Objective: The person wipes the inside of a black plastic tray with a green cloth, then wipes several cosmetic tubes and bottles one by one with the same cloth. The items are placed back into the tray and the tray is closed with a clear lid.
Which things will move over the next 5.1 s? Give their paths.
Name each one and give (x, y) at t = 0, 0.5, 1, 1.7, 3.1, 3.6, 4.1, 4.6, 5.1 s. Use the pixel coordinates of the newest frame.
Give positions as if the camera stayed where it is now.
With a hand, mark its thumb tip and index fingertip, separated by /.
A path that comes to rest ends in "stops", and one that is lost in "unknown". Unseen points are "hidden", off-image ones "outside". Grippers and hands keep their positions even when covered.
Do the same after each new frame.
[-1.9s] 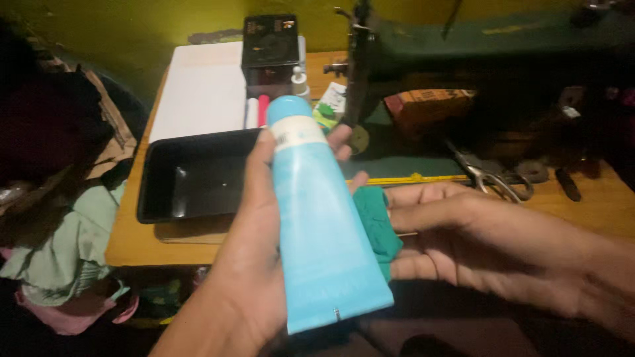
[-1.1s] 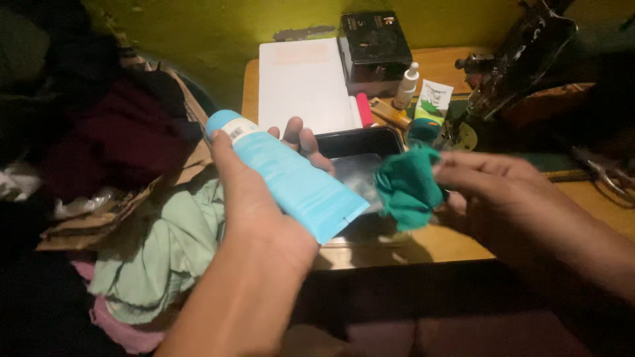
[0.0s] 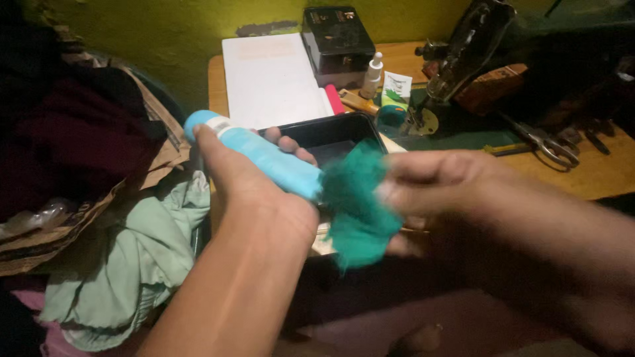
blue cosmetic tube: (266, 161) (291, 161) (267, 159) (299, 207) (310, 203) (301, 209) (313, 201) (314, 247) (308, 238)
green cloth: (357, 203) (403, 153) (338, 222) (392, 137) (387, 175) (385, 177) (377, 154) (363, 202) (390, 168)
left hand: (195, 137)/(254, 138) (280, 105)/(285, 119) (260, 116)/(262, 114) (317, 172)/(319, 163) (318, 234)/(356, 200) (313, 243)/(356, 210) (334, 228)/(355, 213) (322, 278)/(338, 251) (302, 147)/(359, 205)
right hand: (387, 194)/(369, 189) (433, 158)/(425, 160) (362, 232)/(341, 212) (421, 137)/(411, 115) (378, 167)/(367, 160) (379, 185)/(368, 165) (372, 175)/(357, 155) (351, 214)/(347, 206) (380, 160)/(381, 147)

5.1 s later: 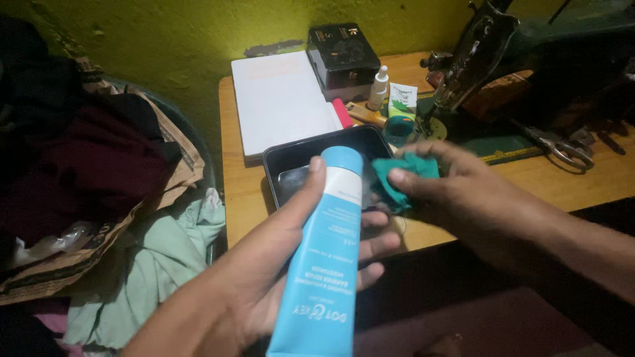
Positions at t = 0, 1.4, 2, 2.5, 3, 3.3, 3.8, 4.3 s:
blue cosmetic tube: (325, 253) (296, 193) (306, 209) (344, 230) (314, 223) (351, 226) (305, 193) (346, 229)
green cloth: (403, 180) (336, 275) (335, 299) (361, 162) (374, 260) (382, 178) (404, 242) (325, 210)
left hand: (318, 163)/(375, 218) (256, 120)/(332, 110) (253, 158)/(314, 143) (295, 163)/(360, 177) (268, 153)/(345, 164) (305, 159)/(367, 181) (254, 134)/(312, 138) (312, 159)/(362, 176)
right hand: (393, 173)/(392, 159) (362, 287)/(328, 261) (349, 305)/(319, 297) (365, 162)/(352, 146) (380, 257)/(367, 236) (385, 175)/(372, 164) (399, 219)/(382, 213) (353, 233)/(320, 205)

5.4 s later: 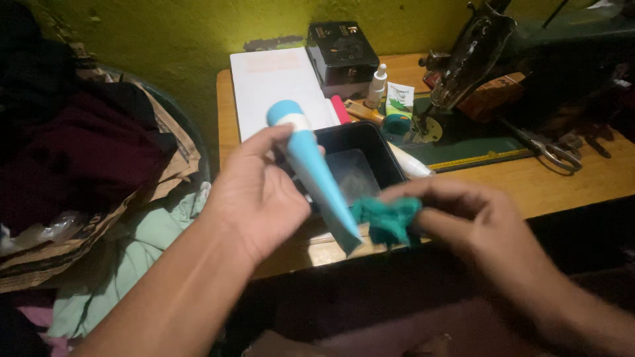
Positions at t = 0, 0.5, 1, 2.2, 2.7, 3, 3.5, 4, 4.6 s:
blue cosmetic tube: (316, 174) (337, 209) (350, 211) (307, 222) (335, 239) (333, 228) (295, 159) (359, 162) (350, 186)
green cloth: (387, 219) (378, 203) (367, 179) (330, 194) (373, 233) (368, 245) (419, 183) (450, 158) (461, 159)
left hand: (287, 131)/(302, 134) (321, 125)/(330, 144) (301, 142)/(334, 153) (231, 158)/(281, 161) (255, 187)/(298, 183) (256, 189)/(299, 180) (244, 100)/(259, 113) (378, 184)/(372, 146) (367, 204)/(364, 165)
right hand: (413, 223)/(387, 201) (408, 210)/(378, 193) (386, 182)/(362, 157) (349, 207)/(310, 183) (399, 231)/(357, 228) (408, 240)/(372, 249) (431, 170)/(415, 178) (467, 145)/(444, 144) (476, 148)/(451, 149)

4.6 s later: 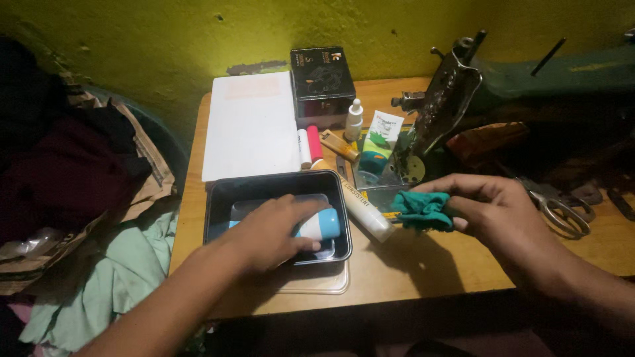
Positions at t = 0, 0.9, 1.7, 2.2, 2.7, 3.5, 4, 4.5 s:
blue cosmetic tube: (296, 228) (298, 200) (289, 188) (281, 199) stops
green cloth: (423, 210) (414, 226) (387, 222) (397, 241) (414, 272) (333, 211) (356, 262) (458, 274)
orange and white cosmetic bottle: (361, 206) (361, 206) (355, 211) (355, 185) (352, 190) (346, 247) (361, 229) (449, 233)
black plastic tray: (278, 220) (275, 207) (276, 212) stops
left hand: (317, 247)/(326, 200) (307, 216)/(305, 149) (307, 204)/(291, 144) (327, 178)/(320, 144) (337, 172)/(354, 181) (319, 231)/(347, 230) (310, 192)/(361, 215) (389, 199)/(430, 224)
right hand: (440, 201)/(414, 197) (430, 213)/(402, 212) (361, 221)/(382, 207) (365, 206)/(369, 225) (377, 213)/(369, 239) (342, 199)/(330, 182) (378, 276)/(338, 227) (490, 279)/(461, 235)

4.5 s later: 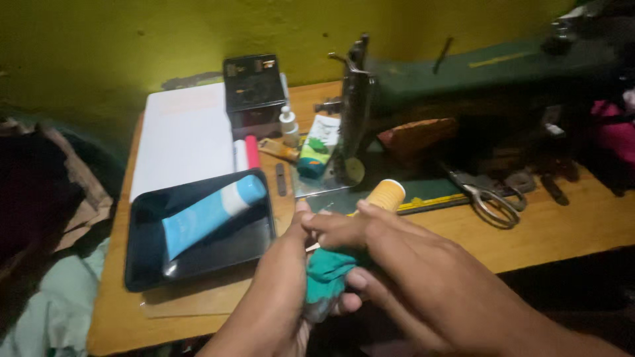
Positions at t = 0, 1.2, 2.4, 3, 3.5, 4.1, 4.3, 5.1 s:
green cloth: (327, 275) (402, 280) (340, 175) (336, 215) (352, 235) (321, 185) (311, 192) (316, 178)
orange and white cosmetic bottle: (361, 233) (358, 206) (314, 211) (298, 197) (274, 183) (261, 187) (257, 180) (305, 220)
left hand: (302, 205)/(349, 225) (323, 200)/(387, 206) (291, 193)/(322, 192) (275, 170)/(320, 163) (232, 163)/(258, 154) (259, 160)/(303, 142) (248, 163)/(292, 144) (342, 214)/(329, 209)
right hand: (357, 277)/(332, 237) (428, 326)/(400, 293) (388, 200)/(331, 181) (367, 231)/(325, 210) (392, 243)/(347, 231) (333, 211)/(301, 188) (355, 215)/(298, 206) (313, 171)/(298, 153)

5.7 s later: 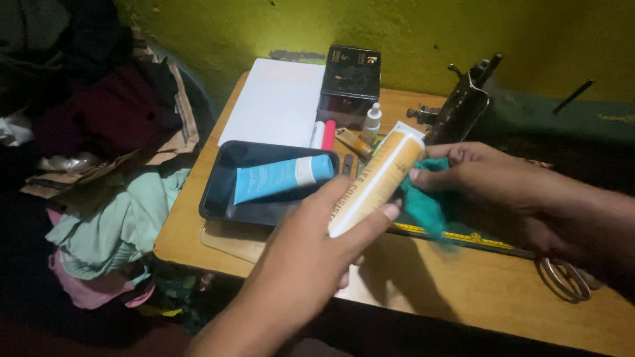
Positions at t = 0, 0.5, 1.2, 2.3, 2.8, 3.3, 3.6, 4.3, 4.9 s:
green cloth: (425, 198) (425, 194) (397, 160) (361, 226) (375, 174) (385, 180) (372, 199) (373, 181) (378, 204)
orange and white cosmetic bottle: (363, 198) (377, 216) (370, 212) (350, 204) (390, 222) (390, 232) (375, 229) (367, 202) (331, 172)
left hand: (398, 212)/(380, 211) (405, 241)/(391, 225) (397, 232)/(391, 221) (298, 172)/(372, 178) (315, 176)/(404, 198) (310, 193)/(399, 209) (298, 194)/(384, 207) (354, 174)/(385, 183) (317, 131)/(346, 160)
right hand: (412, 174)/(398, 177) (439, 172)/(417, 158) (421, 162)/(397, 152) (385, 271)/(353, 235) (400, 192)/(374, 179) (403, 195)/(375, 172) (391, 213)/(358, 197) (391, 187)/(365, 167) (388, 227)/(365, 197)

